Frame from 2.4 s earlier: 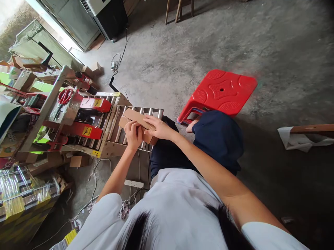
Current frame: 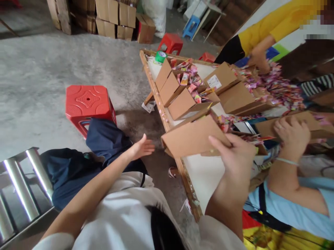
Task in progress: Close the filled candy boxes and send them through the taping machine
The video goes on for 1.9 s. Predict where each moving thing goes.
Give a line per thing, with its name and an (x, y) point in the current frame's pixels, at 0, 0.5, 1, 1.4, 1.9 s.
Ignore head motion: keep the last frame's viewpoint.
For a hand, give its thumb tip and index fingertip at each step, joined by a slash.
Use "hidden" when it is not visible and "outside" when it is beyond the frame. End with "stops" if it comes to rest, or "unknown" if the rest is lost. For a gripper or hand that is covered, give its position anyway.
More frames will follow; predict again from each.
small cardboard candy box: (197, 135) (32, 169) outside outside outside
right hand: (210, 137)/(216, 142) (76, 187)/(74, 192) outside outside outside

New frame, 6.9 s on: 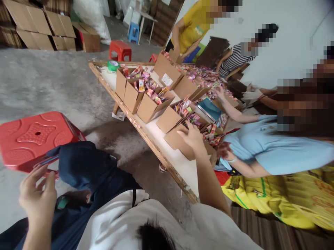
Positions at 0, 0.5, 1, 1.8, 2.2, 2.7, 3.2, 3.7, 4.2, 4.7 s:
small cardboard candy box: (205, 148) (200, 150) (183, 187) hidden hidden outside outside outside outside outside
right hand: (179, 131)/(185, 122) (202, 149)/(205, 145) (217, 236)/(214, 226) outside unknown

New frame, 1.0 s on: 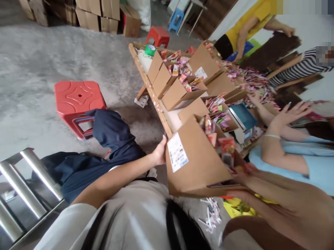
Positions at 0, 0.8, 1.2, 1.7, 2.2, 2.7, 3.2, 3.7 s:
small cardboard candy box: (201, 158) outside outside outside outside outside outside outside
right hand: (230, 192)/(227, 190) (13, 199)/(27, 202) outside outside outside outside outside outside

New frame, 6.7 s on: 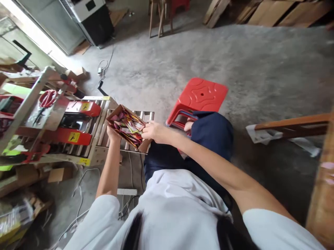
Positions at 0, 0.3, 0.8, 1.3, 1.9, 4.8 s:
left hand: (113, 114)/(124, 114) (110, 119)/(108, 114) (119, 116)/(119, 116) (101, 116)/(101, 111) (144, 143)/(135, 129) (106, 115)/(115, 112)
right hand: (148, 136)/(147, 141) (124, 141)/(119, 127) (127, 132)/(116, 128) (130, 157)/(125, 134) (139, 140)/(136, 126) (143, 136)/(142, 141)

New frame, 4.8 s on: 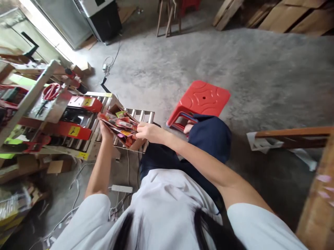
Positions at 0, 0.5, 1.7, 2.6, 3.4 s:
small cardboard candy box: (122, 128) (126, 125) (130, 130) (132, 129) hidden
left hand: (106, 111)/(116, 109) (113, 115)/(109, 104) (128, 113)/(126, 111) (130, 117)/(132, 118) unknown
right hand: (141, 134)/(140, 139) (111, 129)/(110, 116) (138, 123)/(134, 117) (135, 123)/(137, 112) (170, 131)/(168, 124)

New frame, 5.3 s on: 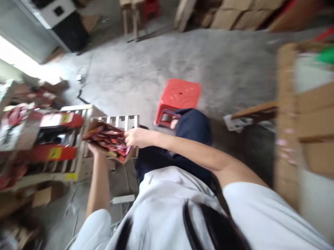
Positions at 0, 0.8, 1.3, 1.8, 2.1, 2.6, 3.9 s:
small cardboard candy box: (109, 140) (115, 139) (115, 140) (116, 140) (115, 139) (119, 143) (120, 140)
left hand: (91, 132)/(105, 130) (98, 127)/(97, 134) (99, 125)/(98, 128) (95, 126)/(101, 134) (93, 127)/(99, 136) (100, 127)/(103, 138) (103, 128)/(104, 137)
right hand: (131, 144)/(131, 147) (111, 140)/(102, 135) (125, 151)/(125, 146) (123, 156)/(125, 157) (118, 150)/(118, 153) (109, 144)/(110, 146) (111, 136)/(109, 138)

